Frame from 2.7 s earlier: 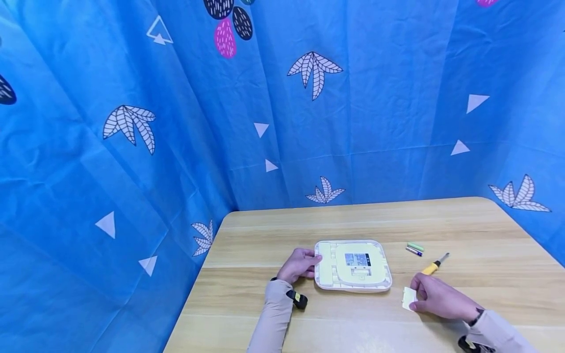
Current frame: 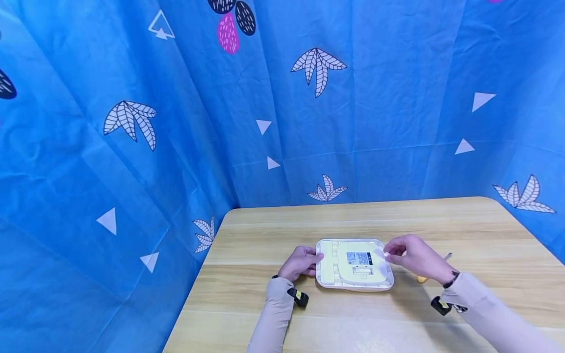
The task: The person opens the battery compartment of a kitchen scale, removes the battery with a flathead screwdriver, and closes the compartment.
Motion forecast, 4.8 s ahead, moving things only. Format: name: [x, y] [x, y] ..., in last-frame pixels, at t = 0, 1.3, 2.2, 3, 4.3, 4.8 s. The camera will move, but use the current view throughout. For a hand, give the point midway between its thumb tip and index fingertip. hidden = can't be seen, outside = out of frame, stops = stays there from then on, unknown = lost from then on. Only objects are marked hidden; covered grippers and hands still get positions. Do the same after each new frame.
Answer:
small white battery cover: [381, 254] [359, 268] [358, 271] stops
right hand: [382, 260] [360, 273] [360, 275] [364, 277] [385, 259] [386, 261]

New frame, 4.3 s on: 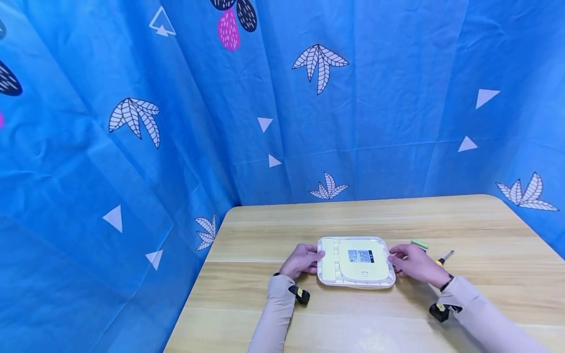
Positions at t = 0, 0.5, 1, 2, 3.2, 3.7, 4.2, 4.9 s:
white and pale yellow kitchen scale: [356, 262] [356, 262] [356, 263] [353, 241] [353, 256] [354, 263] stops
left hand: [322, 255] [322, 255] [321, 254] [317, 233] [311, 251] [318, 252] [323, 255] [317, 243]
right hand: [386, 258] [388, 259] [388, 259] [388, 242] [389, 256] [386, 266] [383, 269] [388, 277]

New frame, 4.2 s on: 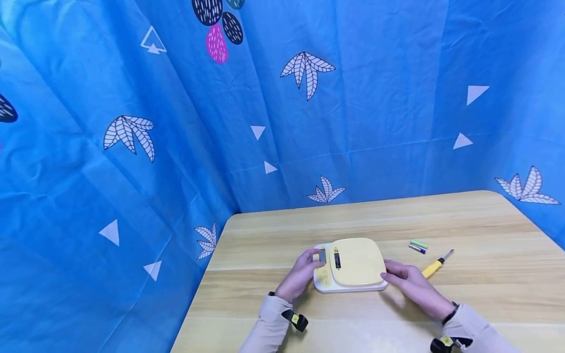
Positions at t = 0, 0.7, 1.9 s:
left hand: [319, 258] [314, 247] [317, 261]

